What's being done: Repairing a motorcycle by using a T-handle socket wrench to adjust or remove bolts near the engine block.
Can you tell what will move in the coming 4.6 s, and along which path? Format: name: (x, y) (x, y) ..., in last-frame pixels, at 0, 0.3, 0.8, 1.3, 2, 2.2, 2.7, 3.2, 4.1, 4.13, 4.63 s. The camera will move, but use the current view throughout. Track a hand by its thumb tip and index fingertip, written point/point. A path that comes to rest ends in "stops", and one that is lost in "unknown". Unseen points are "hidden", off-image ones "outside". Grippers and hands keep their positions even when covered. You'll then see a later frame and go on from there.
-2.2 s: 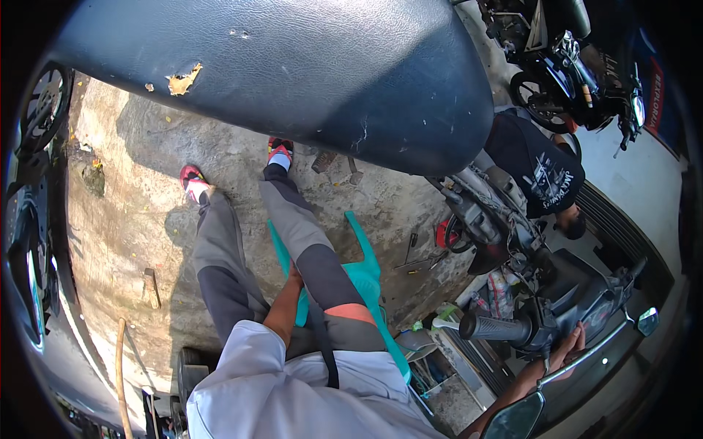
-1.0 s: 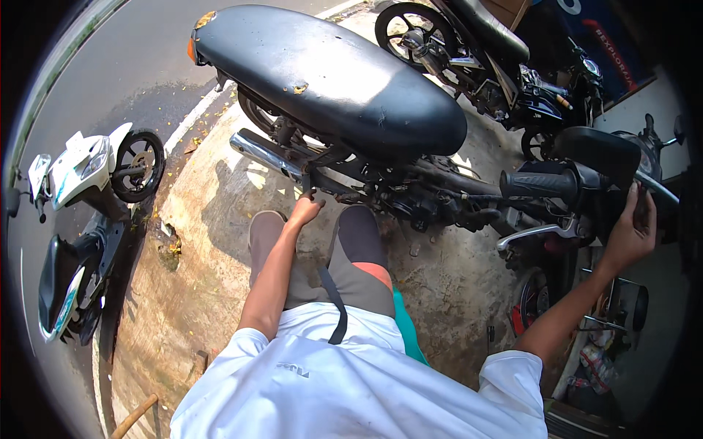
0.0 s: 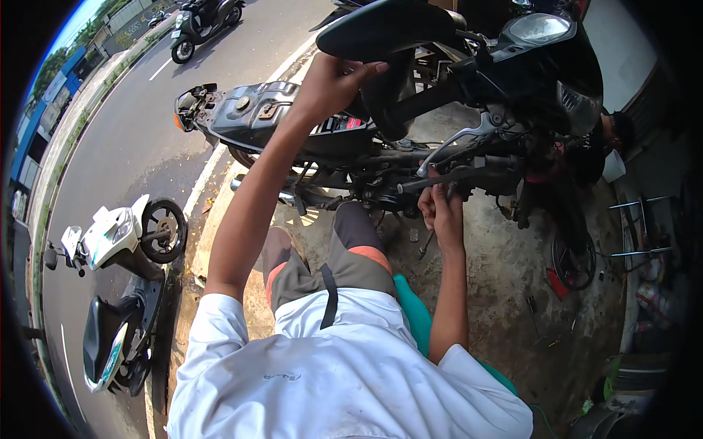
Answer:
T-handle socket wrench: (442, 203) (436, 215) (499, 251) (552, 266) (536, 296) (500, 291) (498, 291) (450, 249) stops
black motorcycle seat: (379, 77) (379, 73) (369, 63) (325, 76) (284, 111) stops
left hand: (382, 71)/(374, 60) (375, 74)/(364, 65) (367, 74)/(359, 59) (289, 80)/(295, 81) (260, 148)/(283, 157) (296, 168)/(308, 177) (340, 199)/(339, 197) (373, 224)/(367, 217) (387, 257)/(372, 225) (388, 254)/(373, 223) (383, 242)/(375, 216)
right hand: (437, 181)/(426, 165) (447, 176)/(429, 191) (533, 219)/(512, 239) (612, 243)/(592, 260) (598, 248)/(579, 263) (555, 241)/(534, 244) (513, 245)/(499, 247) (450, 244)/(445, 251) stops

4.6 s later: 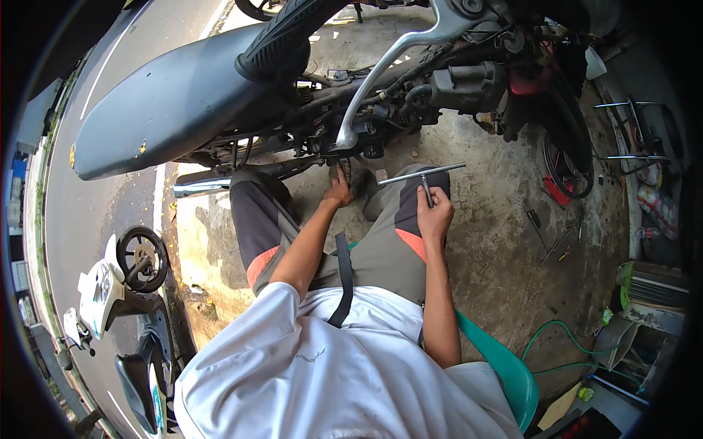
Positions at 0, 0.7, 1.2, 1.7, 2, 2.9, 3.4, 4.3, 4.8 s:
T-handle socket wrench: (427, 193) (433, 194) (417, 196) (361, 215) (416, 209) (365, 179) (356, 168) (359, 149) (346, 158)
left hand: (353, 190)/(336, 164) (363, 191)/(345, 164) (330, 157)/(321, 146) (302, 131)/(296, 124) (299, 131)/(295, 128) (308, 142)/(307, 138) (310, 148)/(310, 141) (331, 146)/(330, 132) (337, 153)/(330, 132)
right hand: (423, 188)/(426, 198) (428, 190)/(431, 198) (409, 193)/(413, 195) (360, 219)/(358, 207) (400, 201)/(403, 186) (347, 183)/(342, 177) (353, 170)/(347, 163) (340, 125)/(344, 127) (341, 127)/(341, 130)

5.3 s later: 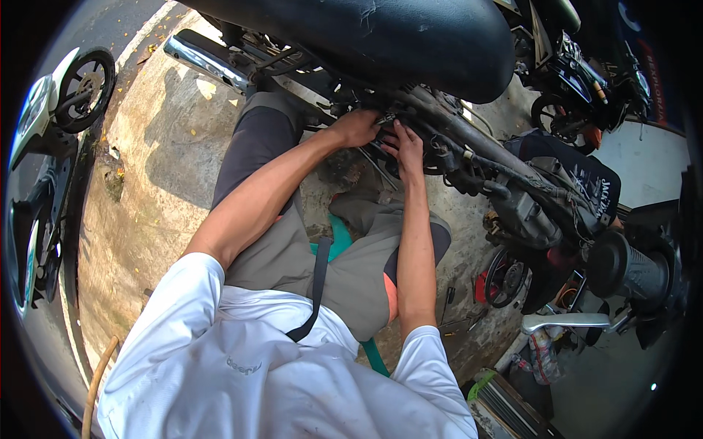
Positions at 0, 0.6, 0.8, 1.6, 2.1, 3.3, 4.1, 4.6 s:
T-handle socket wrench: (380, 159) (378, 158) (379, 159) (357, 149) (373, 154) (380, 165) (362, 146) (404, 201)
left hand: (377, 130)/(381, 117) (368, 132)/(377, 115) (370, 135)/(380, 116) (345, 117)/(352, 112) (376, 120)/(374, 118) (370, 134)/(360, 123) (327, 148)/(331, 138) (334, 152)/(328, 147)
right hand: (397, 123)/(390, 124) (394, 125)/(391, 122) (393, 128)/(389, 125) (363, 138)/(358, 137) (397, 126)/(385, 127) (417, 148)/(413, 147) (376, 168)/(382, 160) (426, 218)/(412, 225)

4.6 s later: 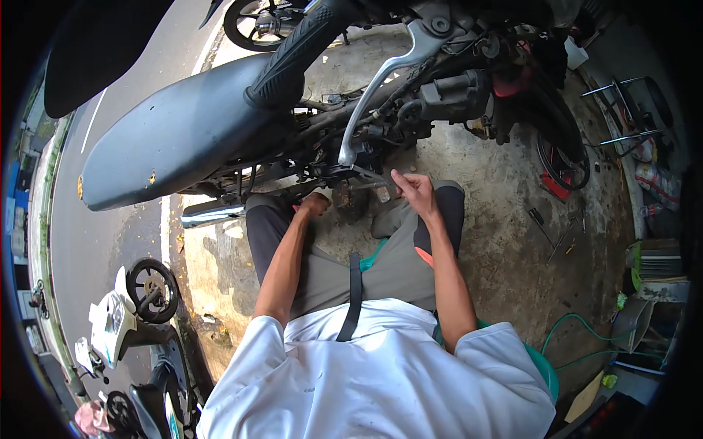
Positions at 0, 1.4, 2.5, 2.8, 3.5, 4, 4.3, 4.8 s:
T-handle socket wrench: (371, 184) (388, 183) (455, 189) (451, 169) (442, 169) (414, 189) (383, 215) (372, 197)
left hand: (328, 201)/(325, 201) (321, 180)/(326, 176) (325, 183)/(331, 180) (327, 183)/(332, 180) (332, 181)/(336, 179) (337, 180)/(341, 178) (339, 182)/(341, 181) (359, 195)/(356, 191)
right hand: (394, 179)/(399, 193) (393, 183)/(380, 184) (447, 206)/(431, 198) (455, 181)/(442, 175) (442, 180)/(427, 181) (415, 196)/(406, 196) (380, 213)/(381, 216) (373, 206)/(372, 205)

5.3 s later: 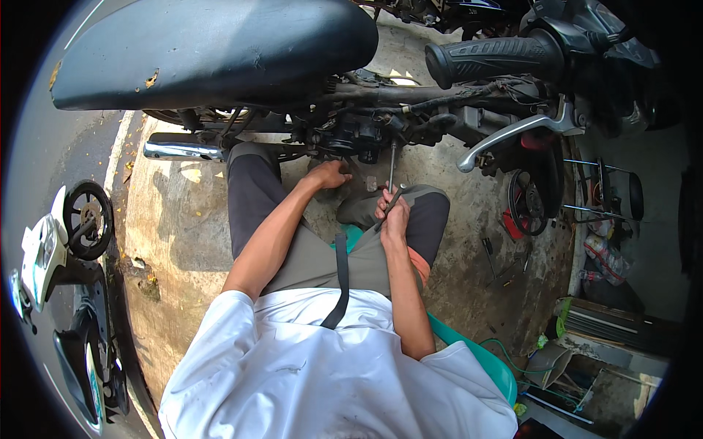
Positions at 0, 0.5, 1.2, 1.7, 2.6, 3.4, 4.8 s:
T-handle socket wrench: (391, 184) (365, 175) (380, 170) (377, 176) (359, 169) (356, 182) (351, 181)
motorcycle handlebar with mirror: (566, 55) (566, 55) (566, 55) (521, 34) (654, 166) (615, 88) (606, 65)
left hand: (351, 177)/(345, 169) (364, 156)/(371, 161) (382, 162)/(384, 166) (370, 25)/(401, 46) (643, 190)/(624, 208) (638, 176)/(611, 157) (659, 202)/(646, 200)
right hand: (387, 191)/(386, 186) (365, 194)/(365, 179) (385, 188)/(377, 177) (381, 185)/(372, 178) (357, 176)/(354, 180) (357, 176)/(354, 176) (355, 177)/(349, 174)

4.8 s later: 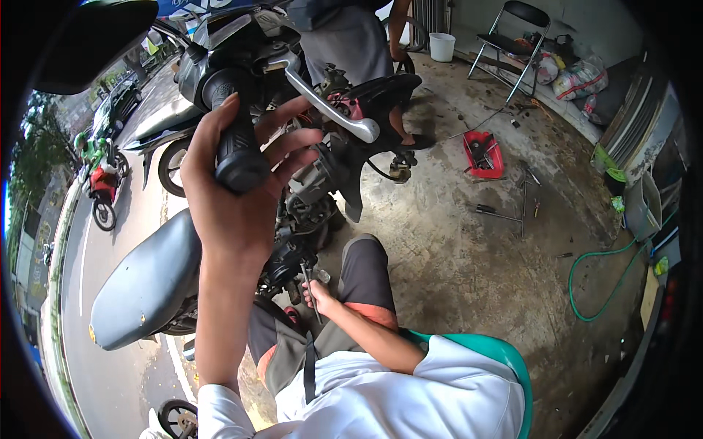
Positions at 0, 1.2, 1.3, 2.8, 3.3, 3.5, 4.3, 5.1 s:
motorcycle handlebar with mirror: (225, 79) (196, 120) (189, 131) (174, 135) stops
left hand: (220, 111)/(263, 100) (181, 179)/(226, 143) (173, 193)/(210, 157) (258, 285)/(258, 285) (273, 292)/(270, 291) stops

